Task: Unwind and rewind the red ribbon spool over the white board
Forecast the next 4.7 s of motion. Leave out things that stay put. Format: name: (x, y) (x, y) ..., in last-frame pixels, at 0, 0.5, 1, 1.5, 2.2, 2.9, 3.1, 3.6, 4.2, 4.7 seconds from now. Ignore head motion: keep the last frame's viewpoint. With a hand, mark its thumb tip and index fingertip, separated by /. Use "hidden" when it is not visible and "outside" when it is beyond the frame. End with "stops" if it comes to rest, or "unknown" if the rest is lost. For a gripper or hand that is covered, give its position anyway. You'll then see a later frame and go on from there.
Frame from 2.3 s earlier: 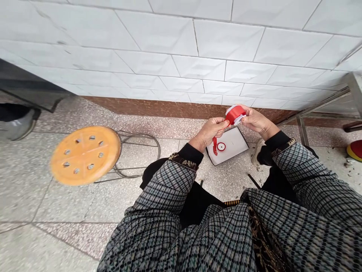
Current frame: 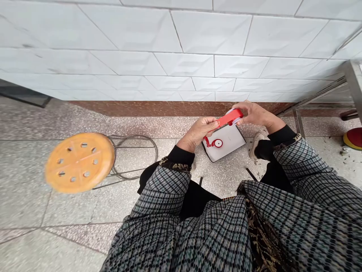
red ribbon spool with white sides: (234, 116) (232, 113) (227, 113) (226, 122) (233, 112) (229, 113) (228, 115) (227, 126) (234, 112) (231, 112)
left hand: (224, 124)/(216, 129) (223, 118)/(217, 126) (224, 116)/(218, 118) (224, 124)/(220, 123) (222, 119)/(217, 127) (225, 121)/(221, 122) (225, 122)/(223, 116) (227, 129)/(224, 127) (224, 122)/(218, 126) (219, 116)/(215, 125)
right hand: (235, 125)/(230, 114) (235, 119)/(227, 109) (232, 115)/(224, 109) (229, 128)/(221, 119) (233, 121)/(227, 110) (235, 121)/(224, 108) (235, 120)/(218, 109) (232, 134)/(222, 121) (236, 120)/(229, 108) (237, 118)/(226, 109)

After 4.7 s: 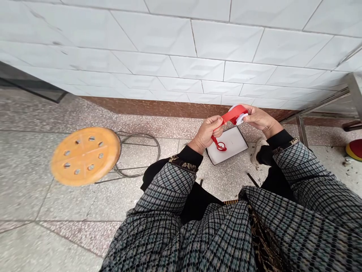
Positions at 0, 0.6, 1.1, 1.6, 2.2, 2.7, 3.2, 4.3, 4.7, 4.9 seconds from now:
red ribbon spool with white sides: (238, 114) (235, 117) (232, 116) (233, 128) (239, 116) (236, 116) (234, 117) (235, 124) (236, 117) (235, 117)
left hand: (226, 117)/(221, 126) (231, 120)/(225, 128) (229, 120)/(227, 118) (233, 130)/(229, 129) (227, 121)/(221, 127) (229, 121)/(223, 127) (230, 120)/(226, 128) (230, 125)/(225, 125) (226, 120)/(221, 128) (228, 119)/(224, 129)
right hand: (243, 120)/(233, 111) (240, 121)/(229, 111) (237, 119)/(231, 116) (235, 135)/(227, 124) (239, 123)/(235, 114) (238, 121)/(231, 112) (240, 119)/(231, 113) (237, 131)/(229, 120) (238, 125)/(231, 114) (238, 124)/(230, 114)

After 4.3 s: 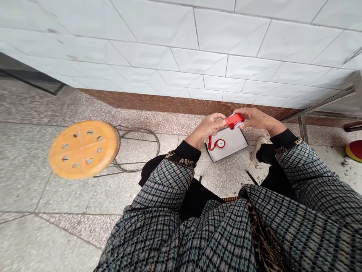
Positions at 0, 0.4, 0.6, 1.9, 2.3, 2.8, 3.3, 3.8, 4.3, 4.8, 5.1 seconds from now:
red ribbon spool with white sides: (236, 121) (238, 114) (237, 113) (237, 112) (234, 112) (233, 124) (240, 111) (239, 111) (235, 113) (232, 125) (235, 126)
left hand: (232, 122)/(226, 122) (227, 116)/(222, 125) (229, 116)/(225, 126) (230, 116)/(225, 124) (230, 115)/(228, 112) (233, 126)/(228, 124) (229, 118)/(223, 121) (230, 116)/(222, 121) (232, 118)/(229, 113) (230, 128)/(226, 127) (231, 127)/(228, 124)
right hand: (238, 128)/(230, 116) (239, 122)/(232, 111) (240, 121)/(232, 110) (242, 119)/(233, 108) (238, 116)/(233, 110) (235, 132)/(227, 119) (241, 120)/(236, 108) (242, 118)/(233, 107) (240, 116)/(229, 110) (235, 132)/(227, 121) (237, 132)/(232, 124)

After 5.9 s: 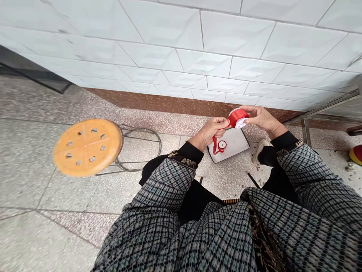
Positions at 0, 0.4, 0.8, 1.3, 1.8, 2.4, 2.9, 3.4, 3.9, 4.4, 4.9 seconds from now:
left hand: (234, 121)/(226, 126) (232, 117)/(230, 116) (230, 125)/(227, 123) (232, 121)/(226, 122) (229, 118)/(220, 122) (232, 118)/(224, 124) (232, 116)/(230, 116) (233, 123)/(230, 124) (230, 121)/(226, 125) (231, 117)/(224, 119) (232, 116)/(228, 112)
right hand: (242, 124)/(236, 111) (241, 119)/(233, 109) (237, 129)/(229, 117) (240, 126)/(235, 115) (243, 124)/(237, 110) (243, 120)/(236, 108) (241, 118)/(234, 111) (237, 130)/(229, 116) (239, 124)/(236, 112) (241, 119)/(233, 111) (241, 118)/(235, 110)

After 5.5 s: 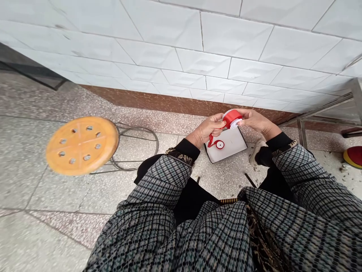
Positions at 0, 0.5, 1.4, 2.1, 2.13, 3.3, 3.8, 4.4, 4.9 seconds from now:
red ribbon spool with white sides: (233, 119) (237, 118) (237, 115) (234, 114) (234, 114) (245, 120) (249, 119) (243, 117) (239, 117)
left hand: (231, 124)/(227, 121) (230, 121)/(225, 121) (228, 120)/(220, 123) (229, 119)/(229, 112) (228, 119)/(230, 112) (236, 123)/(223, 124) (239, 126)/(225, 128) (239, 123)/(225, 128) (236, 124)/(230, 119)
right hand: (236, 125)/(227, 114) (237, 126)/(233, 116) (237, 123)/(233, 112) (238, 118)/(231, 110) (238, 119)/(231, 110) (244, 129)/(239, 112) (248, 128)/(242, 111) (244, 127)/(237, 110) (244, 124)/(236, 115)

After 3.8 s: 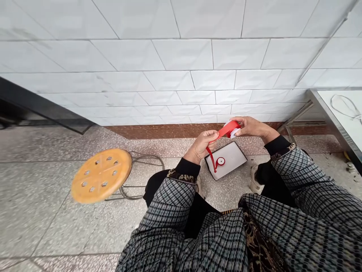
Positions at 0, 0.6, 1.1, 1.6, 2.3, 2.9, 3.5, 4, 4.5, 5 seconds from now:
red ribbon spool with white sides: (232, 128) (228, 129) (225, 128) (228, 139) (232, 128) (229, 127) (232, 120) (228, 124) (229, 133) (231, 128)
left hand: (223, 134)/(216, 139) (224, 133)/(217, 139) (223, 134)/(219, 132) (226, 142)/(222, 139) (221, 134)/(215, 140) (225, 131)/(219, 137) (227, 123)/(220, 131) (223, 124)/(220, 126) (226, 135)/(223, 134) (225, 132)/(220, 132)
right hand: (234, 137)/(228, 125) (230, 135)/(224, 124) (228, 133)/(224, 128) (230, 145)/(221, 137) (233, 135)/(228, 125) (232, 130)/(226, 123) (235, 123)/(230, 119) (230, 125)/(225, 120) (231, 141)/(223, 131) (231, 136)/(226, 126)

